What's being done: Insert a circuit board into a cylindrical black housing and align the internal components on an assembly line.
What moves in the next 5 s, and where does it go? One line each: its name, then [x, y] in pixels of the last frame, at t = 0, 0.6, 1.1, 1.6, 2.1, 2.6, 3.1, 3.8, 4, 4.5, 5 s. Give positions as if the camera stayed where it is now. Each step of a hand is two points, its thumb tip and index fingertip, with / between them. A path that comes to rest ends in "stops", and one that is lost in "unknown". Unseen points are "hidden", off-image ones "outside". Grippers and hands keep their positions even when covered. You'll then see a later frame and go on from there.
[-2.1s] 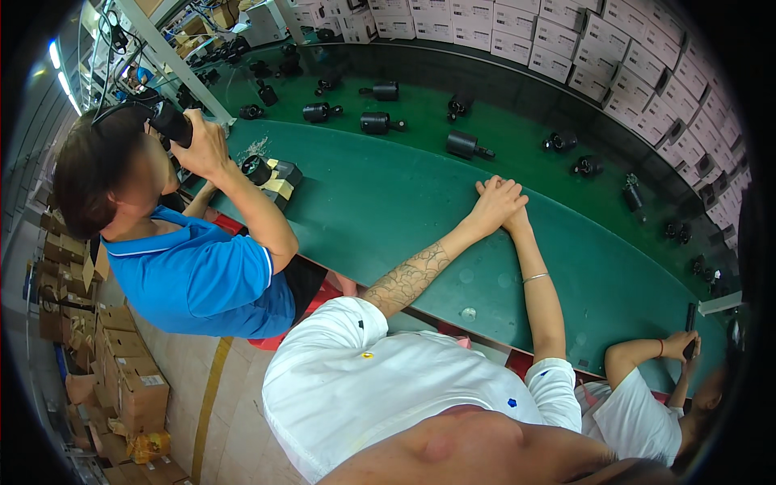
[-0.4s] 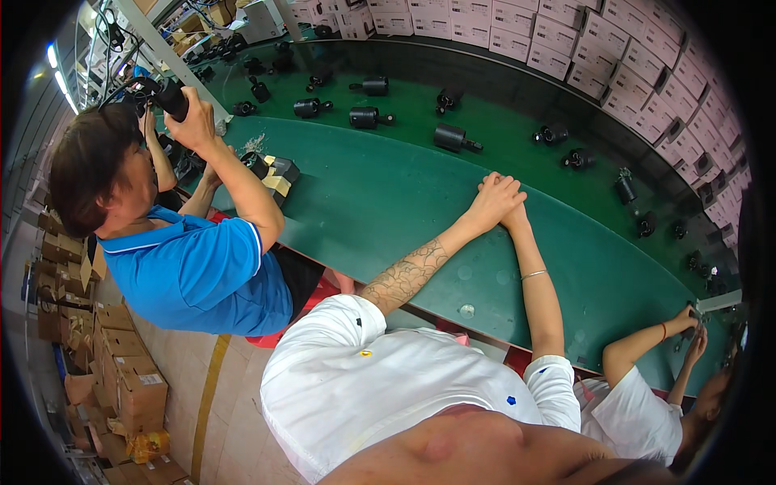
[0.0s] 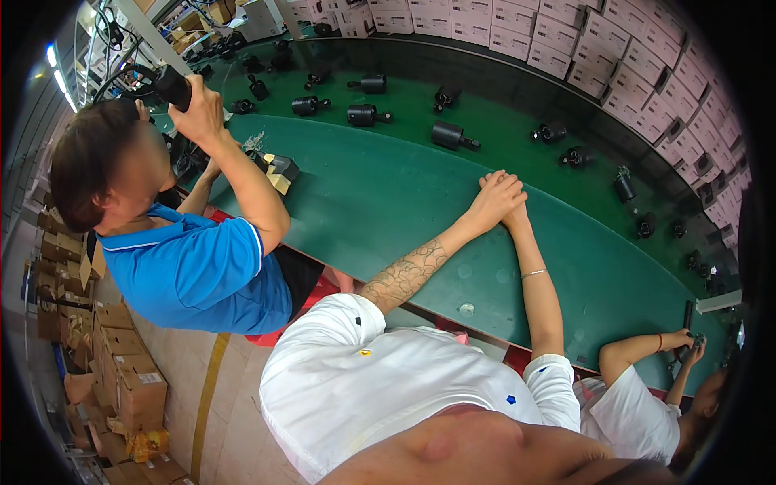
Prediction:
left hand: [518, 200]/[522, 194] [519, 204]/[533, 192] [542, 259]/[555, 245] [546, 256]/[553, 246] [543, 236]/[549, 231] [541, 222]/[542, 218] [543, 225]/[545, 222] [557, 252]/[554, 246] [556, 254]/[552, 243] [556, 243]/[553, 236] [548, 220]/[556, 209]
right hand: [481, 192]/[481, 179] [505, 180]/[518, 173] [501, 186]/[502, 180] [496, 186]/[496, 184] [496, 189]/[496, 188] [499, 193]/[497, 182] [502, 194]/[503, 173] [517, 191]/[515, 181] [512, 193]/[512, 180] [512, 194]/[517, 176] [513, 187]/[518, 181]

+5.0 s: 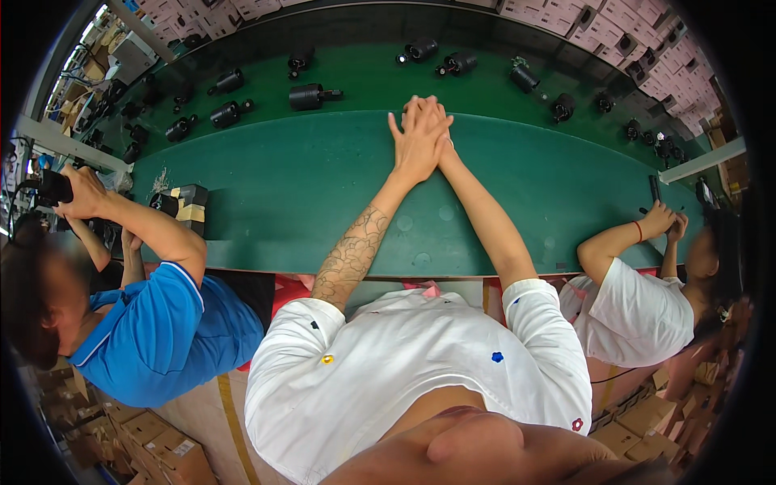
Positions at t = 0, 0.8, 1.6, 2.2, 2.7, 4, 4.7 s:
left hand: [446, 138]/[452, 124] [445, 137]/[437, 106] [451, 141]/[431, 111] [461, 145]/[453, 118] [471, 154]/[462, 121] [461, 143]/[450, 113] [476, 163]/[459, 115]
right hand: [401, 119]/[405, 112] [408, 118]/[411, 112] [413, 122]/[415, 121] [422, 114]/[424, 118] [429, 114]/[431, 118] [425, 123]/[426, 120] [430, 121]/[431, 120]

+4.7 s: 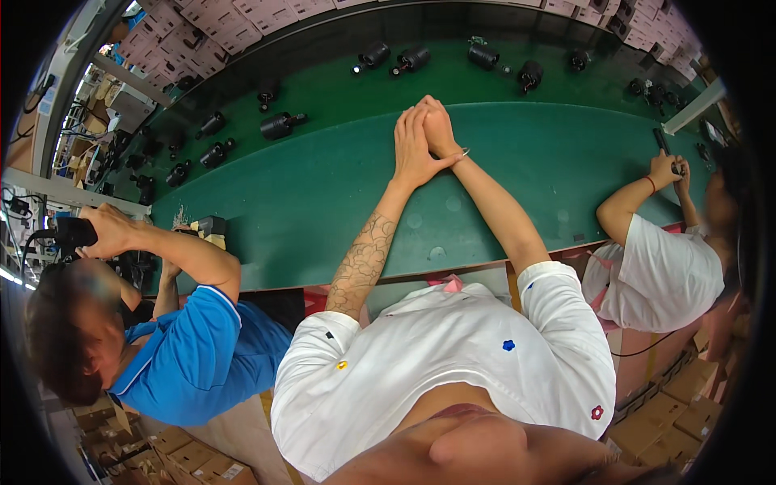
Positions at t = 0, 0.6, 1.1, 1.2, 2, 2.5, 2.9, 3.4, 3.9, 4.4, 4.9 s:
left hand: [460, 153]/[431, 109] [447, 139]/[428, 110] [447, 139]/[433, 110] [449, 140]/[435, 111] [461, 149]/[436, 110] [457, 149]/[429, 105] [460, 150]/[426, 102] [461, 150]/[420, 103] [457, 152]/[417, 99] [459, 159]/[425, 103] [456, 152]/[420, 102]
right hand: [408, 119]/[410, 118] [406, 120]/[409, 118] [410, 119]/[413, 117] [411, 120]/[414, 118] [412, 120]/[415, 118] [407, 120]/[404, 106] [405, 121]/[398, 93] [404, 121]/[398, 95] stops

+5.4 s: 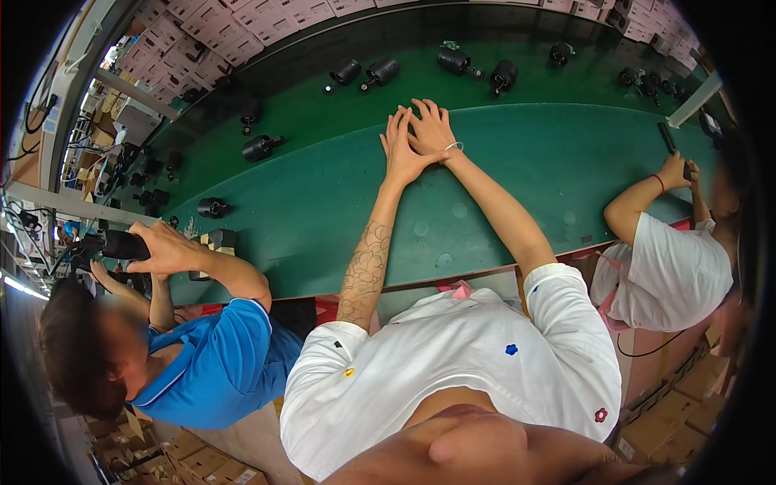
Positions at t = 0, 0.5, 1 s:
left hand: [446, 157]/[410, 111] [420, 134]/[402, 101] unknown

